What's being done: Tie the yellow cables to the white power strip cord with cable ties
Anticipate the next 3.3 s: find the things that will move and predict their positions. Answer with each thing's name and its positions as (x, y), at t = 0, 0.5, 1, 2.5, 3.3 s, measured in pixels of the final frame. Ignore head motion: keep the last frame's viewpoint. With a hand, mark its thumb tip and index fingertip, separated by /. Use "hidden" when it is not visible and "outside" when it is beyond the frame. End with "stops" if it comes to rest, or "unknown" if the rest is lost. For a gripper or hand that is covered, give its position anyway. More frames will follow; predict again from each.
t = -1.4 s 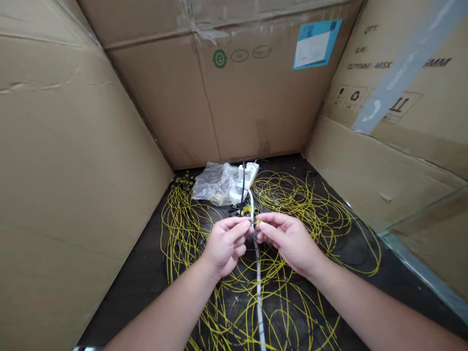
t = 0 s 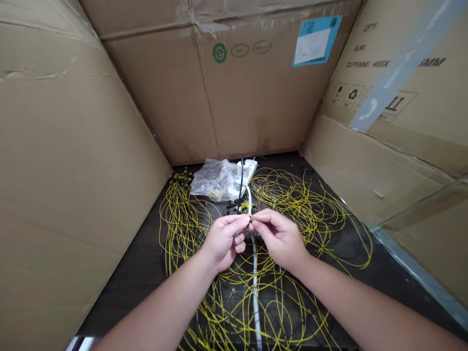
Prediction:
thin yellow cable: (249, 225) (249, 226) (250, 228) (281, 192) (221, 202)
small yellow connector: (252, 219) (253, 221) (252, 224) hidden (177, 171)
right hand: (256, 222)/(250, 223) (257, 224)/(252, 224) (256, 227)/(253, 229) (387, 176)/(381, 161) (290, 213)/(289, 220)

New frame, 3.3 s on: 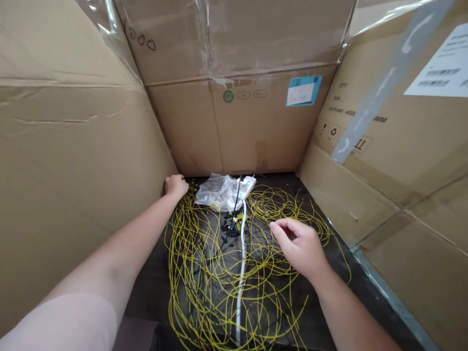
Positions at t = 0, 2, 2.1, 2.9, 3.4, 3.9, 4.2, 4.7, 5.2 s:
thin yellow cable: hidden hidden hidden hidden hidden hidden (305, 196) (313, 143) (347, 91)
right hand: (272, 225)/(272, 232) (277, 222)/(278, 233) (275, 224)/(276, 234) (290, 208)/(287, 214) (295, 189)/(301, 189) (297, 198)/(303, 198) (299, 184)/(306, 182) (400, 43)/(351, 99) outside

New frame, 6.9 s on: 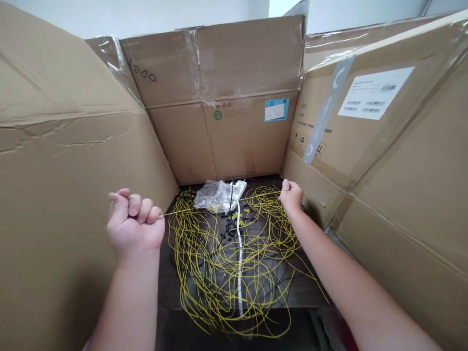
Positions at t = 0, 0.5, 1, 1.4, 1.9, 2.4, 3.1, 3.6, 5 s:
thin yellow cable: (219, 206) (252, 208) (248, 217) (243, 221) (215, 205) (187, 225) (212, 240) (238, 229) (239, 222)
left hand: (122, 190)/(133, 194) (266, 215)/(260, 207) (251, 217)/(248, 224) (252, 221)/(249, 234) (177, 226)/(164, 242) (179, 225)/(166, 240) (204, 253)/(181, 274) unknown
right hand: (284, 179)/(278, 184) (253, 199)/(253, 200) (240, 197)/(240, 194) (237, 199)/(238, 199) (262, 180)/(261, 185) (254, 220)/(249, 204) (245, 211)/(229, 221) (239, 207)/(235, 219) (241, 216)/(239, 221)

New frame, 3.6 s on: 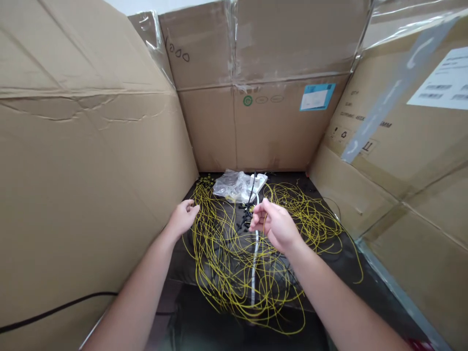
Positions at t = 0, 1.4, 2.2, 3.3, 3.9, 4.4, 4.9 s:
right hand: (262, 199)/(257, 211) (262, 208)/(259, 213) (260, 212)/(258, 217) (263, 208)/(262, 211) (263, 208)/(261, 209) (270, 202)/(264, 205) (267, 207)/(265, 214)

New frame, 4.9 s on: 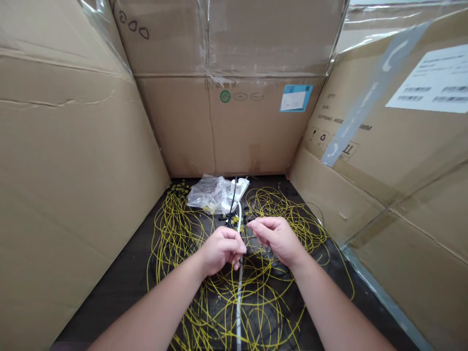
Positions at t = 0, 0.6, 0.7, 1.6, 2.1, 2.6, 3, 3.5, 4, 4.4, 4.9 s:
thin yellow cable: (244, 245) (242, 255) (241, 254) (244, 235) (245, 236) (245, 236) (245, 237) (254, 296) (246, 307) (239, 305) (240, 301)
left hand: (246, 250)/(242, 253) (243, 253)/(240, 255) (245, 251)/(242, 255) (247, 235)/(248, 242) (248, 236)/(248, 243) (247, 238)/(247, 243) (248, 239)/(247, 246) (254, 296)/(254, 301) (246, 309)/(247, 306) (238, 308)/(242, 304) (234, 303)/(242, 302)
right hand: (252, 224)/(250, 231) (260, 220)/(257, 224) (261, 219)/(258, 224) (246, 226)/(244, 234) (247, 225)/(248, 234) (247, 228)/(245, 235) (249, 227)/(246, 234) (253, 223)/(247, 229) (244, 224)/(240, 223) (224, 221)/(221, 222) (220, 221)/(218, 223)

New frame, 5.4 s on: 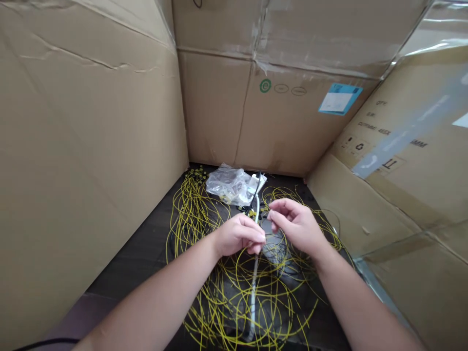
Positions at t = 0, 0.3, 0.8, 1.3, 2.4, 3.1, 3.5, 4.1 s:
thin yellow cable: (266, 237) (267, 232) (267, 231) (267, 230) (267, 230) (268, 230) (267, 230) (265, 226)
small black connector: (269, 209) (270, 220) (275, 222) (275, 221) (274, 221) (274, 221) (274, 222) (268, 226)
left hand: (265, 240)/(265, 247) (266, 230)/(267, 235) (266, 228)/(268, 236) (267, 228)/(270, 236) (269, 229)/(268, 240) (269, 231)/(269, 241) (269, 232)/(269, 242) (266, 226)/(266, 233)
right hand: (270, 212)/(270, 210) (274, 223)/(270, 217) (276, 225)/(270, 217) (277, 222)/(270, 216) (276, 222)/(270, 215) (276, 222)/(269, 216) (276, 222)/(268, 216) (271, 224)/(266, 224)

